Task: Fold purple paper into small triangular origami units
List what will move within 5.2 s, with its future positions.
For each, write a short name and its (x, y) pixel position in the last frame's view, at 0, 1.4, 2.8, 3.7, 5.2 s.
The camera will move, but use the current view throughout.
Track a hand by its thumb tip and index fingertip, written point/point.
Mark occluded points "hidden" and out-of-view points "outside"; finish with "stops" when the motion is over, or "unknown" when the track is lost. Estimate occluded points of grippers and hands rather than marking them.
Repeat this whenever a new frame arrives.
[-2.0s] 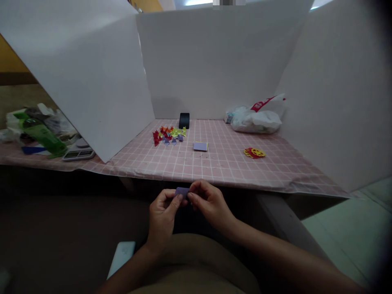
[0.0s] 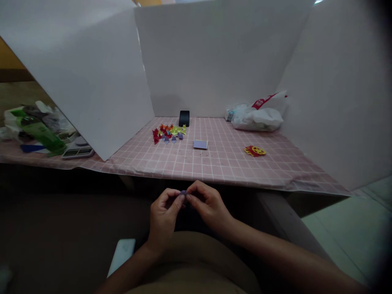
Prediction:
small folded purple paper: (184, 194) (183, 199) (182, 200) stops

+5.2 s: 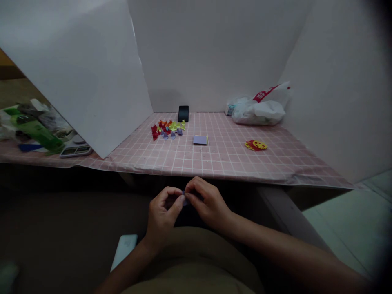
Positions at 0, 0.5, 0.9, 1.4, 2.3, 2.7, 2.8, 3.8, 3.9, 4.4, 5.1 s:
small folded purple paper: (184, 198) (184, 198) (183, 196) (183, 197) (184, 199) (181, 199) (183, 196) (185, 190) (185, 190) (186, 197) (188, 196)
left hand: (182, 196)/(182, 196) (181, 194)/(182, 195) (181, 193)/(181, 194) (181, 193)/(181, 194) (182, 194)/(181, 196) (180, 191)/(180, 197) (180, 190)/(180, 196) (184, 190)/(184, 197) (184, 190)/(184, 198) (186, 192)/(184, 202) (189, 193)/(189, 203)
right hand: (188, 193)/(189, 199) (188, 192)/(188, 197) (188, 192)/(186, 196) (187, 193)/(185, 198) (184, 200)/(185, 204) (182, 195)/(184, 203) (179, 199)/(183, 203) (183, 193)/(190, 200) (184, 193)/(190, 199) (185, 191)/(190, 197) (186, 190)/(190, 195)

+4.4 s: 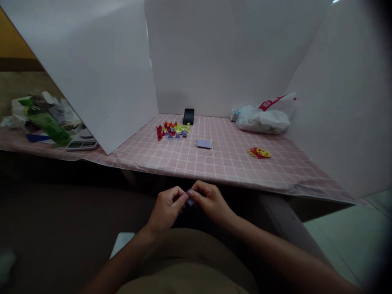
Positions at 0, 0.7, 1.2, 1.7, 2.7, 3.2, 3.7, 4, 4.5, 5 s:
small folded purple paper: (189, 198) (191, 198) (190, 196) (189, 195) (190, 193) (184, 185) (184, 185) (185, 185) (189, 189) (189, 189)
left hand: (189, 194)/(186, 203) (192, 194)/(191, 204) (188, 193)/(185, 206) (189, 191)/(187, 202) (188, 190)/(185, 203) (184, 188)/(182, 198) (186, 188)/(183, 198) (184, 188)/(183, 199) (185, 192)/(181, 190) (185, 192)/(183, 190)
right hand: (189, 192)/(193, 198) (189, 191)/(193, 197) (189, 190)/(192, 196) (190, 188)/(192, 196) (191, 184)/(196, 197) (188, 191)/(191, 194) stops

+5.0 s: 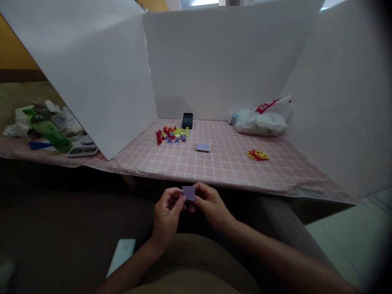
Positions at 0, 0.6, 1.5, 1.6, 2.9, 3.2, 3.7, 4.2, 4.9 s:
small folded purple paper: (189, 193) (189, 194) (189, 194) (190, 194) (186, 198) (185, 199) (184, 202) (183, 205) (183, 207)
left hand: (185, 196)/(183, 194) (185, 196)/(182, 193) (186, 201)/(187, 200) (189, 204)/(188, 200) (187, 201)/(186, 202) (187, 203)/(186, 206) (186, 204)/(184, 207) (182, 209)/(183, 210) (180, 209)/(182, 210)
right hand: (187, 196)/(190, 198) (187, 196)/(189, 197) (189, 197)/(193, 200) (189, 196)/(193, 200) (188, 199)/(189, 201) (188, 201)/(189, 203) (187, 203)/(188, 207) (186, 205)/(187, 209) (184, 207)/(186, 207)

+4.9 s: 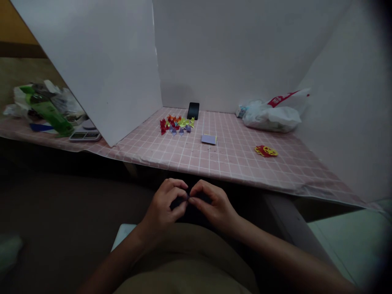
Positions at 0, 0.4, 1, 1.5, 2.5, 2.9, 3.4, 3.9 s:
small folded purple paper: (188, 198) (188, 204) (191, 209) (191, 211) (188, 199) (188, 207) (189, 207) (191, 201)
left hand: (184, 200)/(187, 201) (181, 203)/(185, 204) (182, 208)/(187, 209) (185, 207)/(188, 210) (186, 201)/(187, 204) (190, 205)/(189, 209) (194, 207)/(190, 214) (192, 205)/(186, 213)
right hand: (190, 199)/(192, 199) (186, 211)/(185, 194) (191, 211)/(184, 195) (188, 217)/(186, 203) (190, 201)/(192, 208) (188, 200)/(192, 208) (189, 198)/(194, 206) (191, 192)/(198, 201)

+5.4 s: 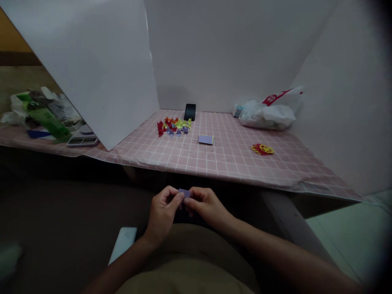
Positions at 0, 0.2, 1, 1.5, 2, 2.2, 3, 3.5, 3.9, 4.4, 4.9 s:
left hand: (184, 193)/(181, 201) (183, 192)/(182, 199) (182, 191)/(180, 202) (186, 194)/(185, 202) (185, 194)/(180, 204) (187, 194)/(185, 202) (187, 197)/(185, 205) (185, 194)/(181, 187) (183, 193)/(177, 191) (182, 193)/(175, 192) (181, 192)/(175, 189)
right hand: (182, 200)/(186, 204) (182, 201)/(188, 208) (183, 200)/(189, 209) (186, 195)/(191, 200) (187, 194)/(192, 200) (188, 192)/(192, 199) (187, 193)/(193, 198) (189, 188)/(190, 196) (186, 193)/(191, 198) stops

